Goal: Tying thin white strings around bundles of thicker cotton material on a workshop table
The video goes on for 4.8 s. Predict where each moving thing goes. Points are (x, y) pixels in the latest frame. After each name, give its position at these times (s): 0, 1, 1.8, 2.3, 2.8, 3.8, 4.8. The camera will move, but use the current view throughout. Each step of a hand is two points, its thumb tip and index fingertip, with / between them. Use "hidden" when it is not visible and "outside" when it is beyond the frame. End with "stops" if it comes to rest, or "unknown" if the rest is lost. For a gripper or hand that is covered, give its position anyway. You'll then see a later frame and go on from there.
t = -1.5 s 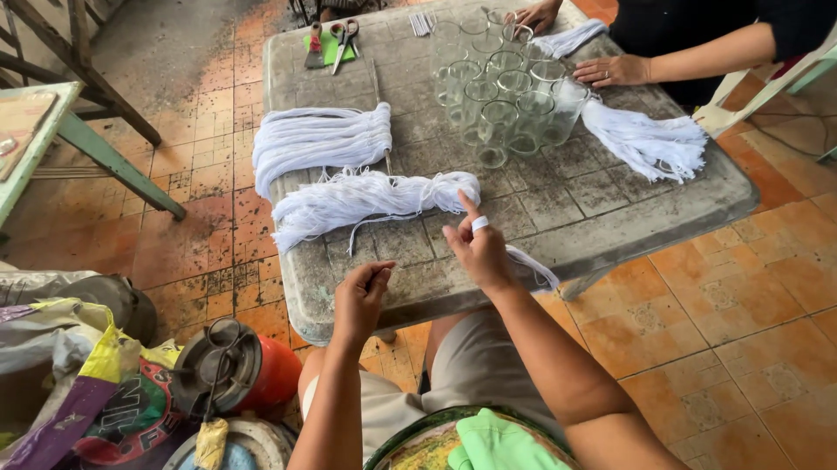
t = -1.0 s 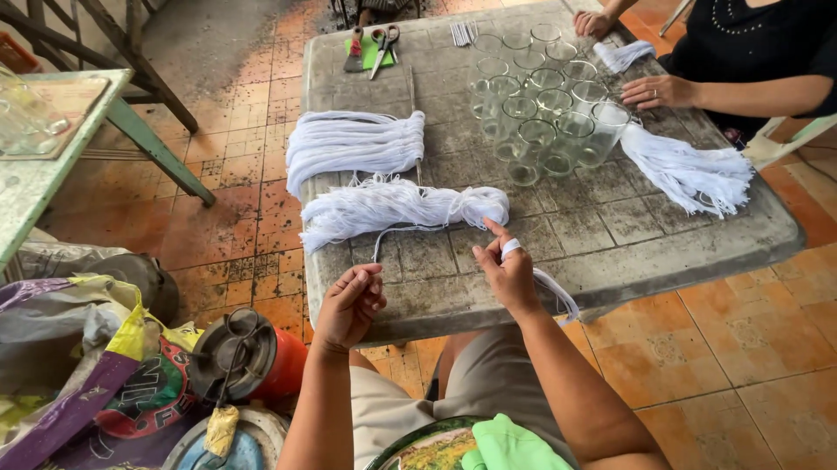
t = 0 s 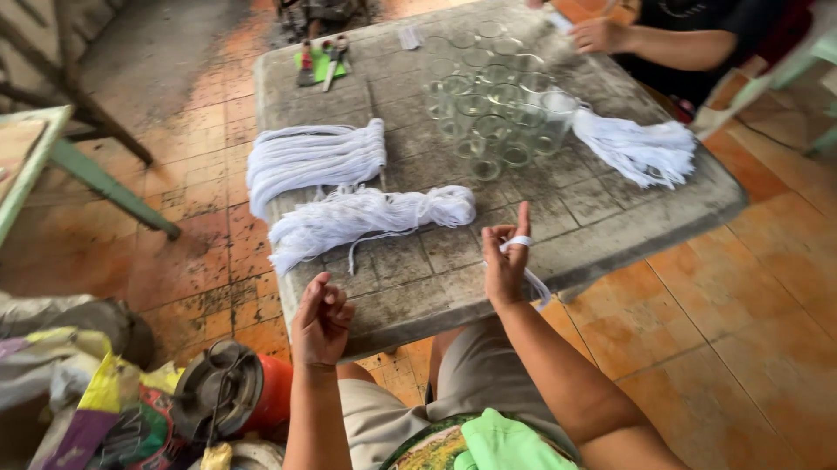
small bunch of looped white strings: (530, 275) (530, 273) (501, 188) (456, 193) (453, 194) (455, 197) (459, 198)
left hand: (317, 287)/(325, 274) (323, 286)/(331, 279) (335, 280)/(345, 271) (400, 234)/(398, 228) (427, 212)/(418, 210) (248, 362)/(246, 356) (374, 227)/(367, 210)
right hand: (488, 231)/(526, 206) (487, 231)/(521, 203) (465, 187)/(495, 150) (428, 218)/(428, 184) (431, 214)/(429, 191) (433, 216)/(435, 180) (432, 198)/(435, 197)

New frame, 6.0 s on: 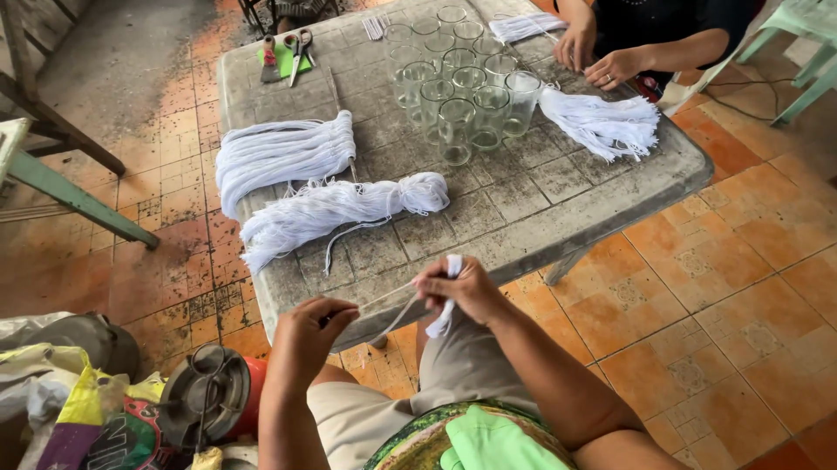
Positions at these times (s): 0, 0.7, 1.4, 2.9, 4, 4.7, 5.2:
small bunch of looped white strings: (447, 303) (426, 332) (502, 262) (501, 273) (470, 235) (435, 280) (439, 287)
thin white string: (386, 303) (396, 298) (395, 259) (383, 267) (372, 271) (337, 292) (334, 296)
left hand: (355, 313)/(357, 310) (408, 291)/(412, 270) (287, 281)/(284, 281) (274, 319)/(266, 315) (301, 270)/(304, 248) (385, 304)/(389, 306) (390, 302)/(390, 302)
right hand: (423, 287)/(421, 288) (405, 289)/(401, 293) (475, 201)/(481, 209) (465, 214)/(476, 219) (431, 247)/(439, 245) (396, 292)/(396, 291) (406, 297)/(407, 299)

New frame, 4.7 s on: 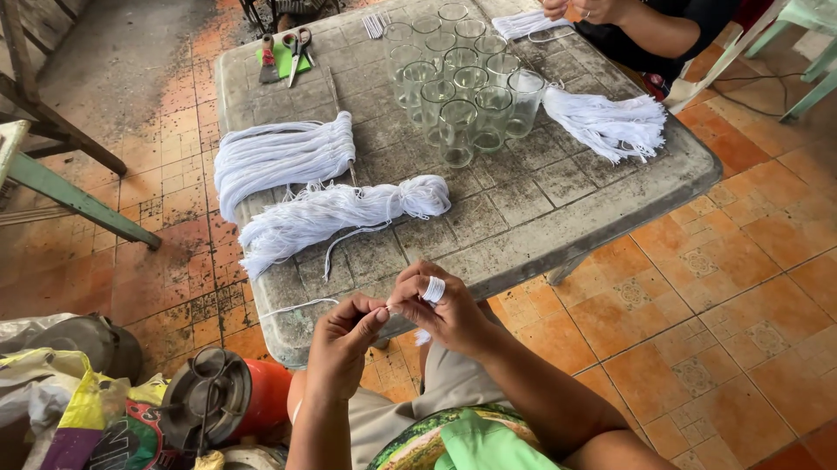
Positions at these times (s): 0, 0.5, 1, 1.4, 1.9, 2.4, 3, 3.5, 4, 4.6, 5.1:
small bunch of looped white strings: (433, 291) (437, 299) (416, 353) (441, 307) (438, 316) (415, 327) (428, 345) (526, 263) (514, 241) (495, 234) (496, 232)
thin white string: (333, 303) (330, 307) (332, 317) (390, 316) (390, 323) (400, 314) hidden hidden hidden hidden hidden
left hand: (383, 313)/(387, 315) (388, 312)/(388, 312) (412, 335)/(422, 338) (388, 316)/(386, 310) (385, 324)/(386, 323) (383, 320)/(382, 315) (426, 325)/(431, 335) (447, 319)/(451, 299) (383, 291)/(386, 283) (392, 288)/(392, 282) (397, 232)/(390, 202)
right hand: (393, 304)/(394, 303) (403, 310)/(404, 311) (397, 329)/(395, 330) (403, 320)/(404, 314) (399, 320)/(407, 311) (425, 296)/(423, 306) (397, 397)/(381, 337) (641, 174)/(641, 146) (421, 190)/(420, 184) (407, 212)/(415, 202) (408, 210)/(414, 208)

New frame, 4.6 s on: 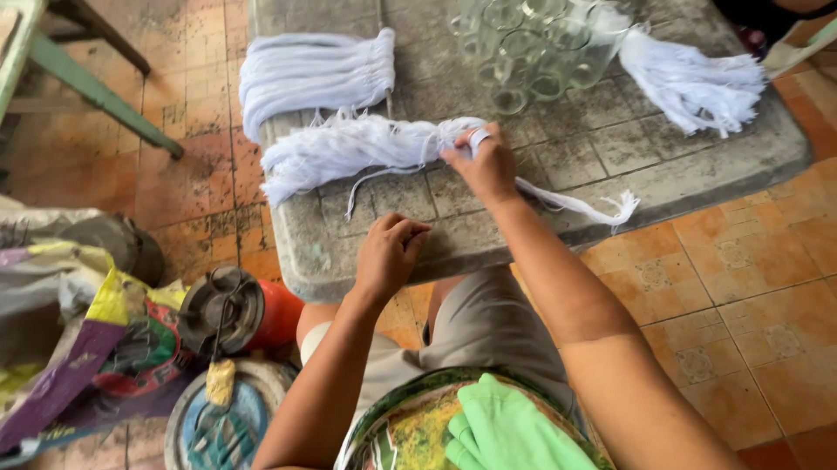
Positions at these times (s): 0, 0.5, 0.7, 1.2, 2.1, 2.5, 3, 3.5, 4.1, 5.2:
small bunch of looped white strings: (543, 195) (547, 192) (556, 195) (701, 211) (553, 237) (569, 229) (567, 235) (565, 249) (611, 227) (464, 295)
thin white string: hidden hidden hidden (615, 158) (460, 208) (455, 207) (458, 208) (436, 223) (469, 205) (378, 264)
left hand: (425, 236)/(425, 230) (438, 176)/(434, 142) (437, 174)/(432, 138) (433, 174)/(432, 137) (376, 226)/(372, 234) (305, 235)/(302, 233) (353, 228)/(343, 225) (326, 253)/(319, 251) (315, 241)/(314, 230) (430, 260)/(426, 257)
right hand: (450, 155)/(460, 145) (454, 153)/(461, 153) (472, 158)/(469, 161) (761, 176)/(779, 174) (534, 184)/(539, 185) (558, 165)/(561, 169) (557, 163)/(561, 170) (531, 182)/(536, 186) (619, 182)/(623, 157) (442, 264)/(455, 213)

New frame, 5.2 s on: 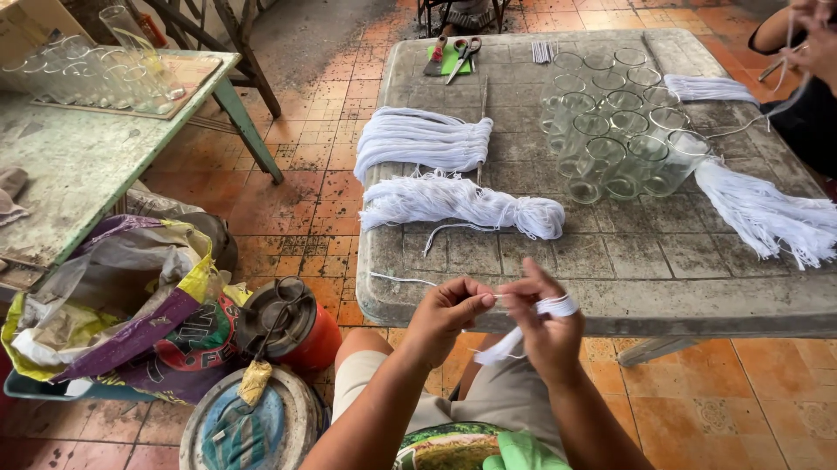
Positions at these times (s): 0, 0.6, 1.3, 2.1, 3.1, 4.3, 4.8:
small bunch of looped white strings: (521, 332) (477, 376) (540, 306) (528, 317) (572, 313) (576, 212) (581, 235)
thin white string: (451, 289) (434, 287) (492, 294) (490, 304) hidden hidden hidden
left hand: (494, 298)/(490, 296) (492, 328)/(501, 327) (491, 298)/(493, 294) (489, 307)/(485, 304) (536, 334)/(540, 344) (477, 283)/(474, 269) (481, 283)/(477, 271)
right hand: (506, 301)/(528, 260) (486, 312)/(490, 327) (502, 312)/(505, 309) (504, 309)/(502, 304) (589, 296)/(616, 236) (550, 206)/(551, 212) (574, 206)/(570, 209)

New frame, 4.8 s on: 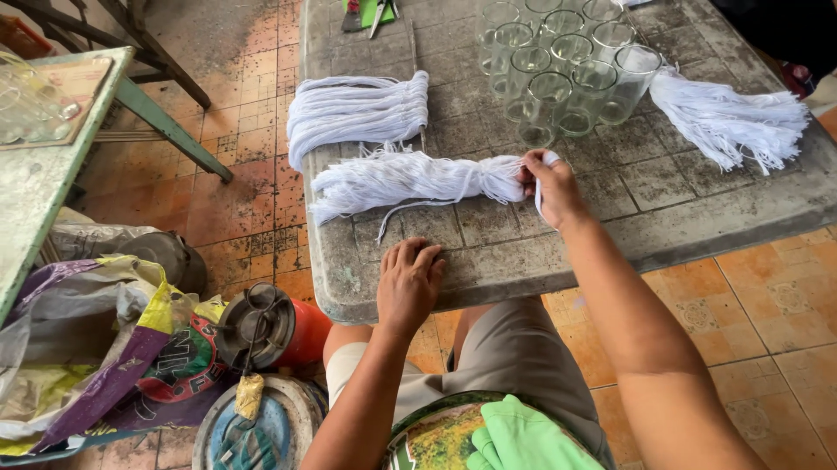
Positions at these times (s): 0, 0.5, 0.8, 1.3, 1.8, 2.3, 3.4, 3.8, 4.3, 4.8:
small bunch of looped white strings: (540, 185) (570, 234) (671, 283) (690, 340) (594, 279) (605, 277) (602, 276) (629, 278) (573, 299) (459, 329)
thin white string: hidden (541, 173) (607, 211) (612, 246) (495, 247) (488, 244) (489, 245) (502, 246) (458, 265) (435, 301)
left hand: (443, 262)/(437, 250) (479, 206)/(476, 174) (475, 206)/(472, 173) (543, 245)/(549, 221) (403, 257)/(404, 264) (356, 257)/(353, 254) (378, 270)/(370, 270) (381, 271)/(367, 254) (448, 238)/(452, 221) (447, 286)/(440, 291)
right hand: (527, 155)/(523, 160) (578, 171)/(578, 174) (700, 234)/(705, 244) (663, 355)/(673, 364) (583, 224)/(584, 229) (594, 209)/(592, 217) (591, 208)/(590, 216) (653, 222)/(641, 223) (480, 257)/(482, 260) (458, 291)/(456, 288)

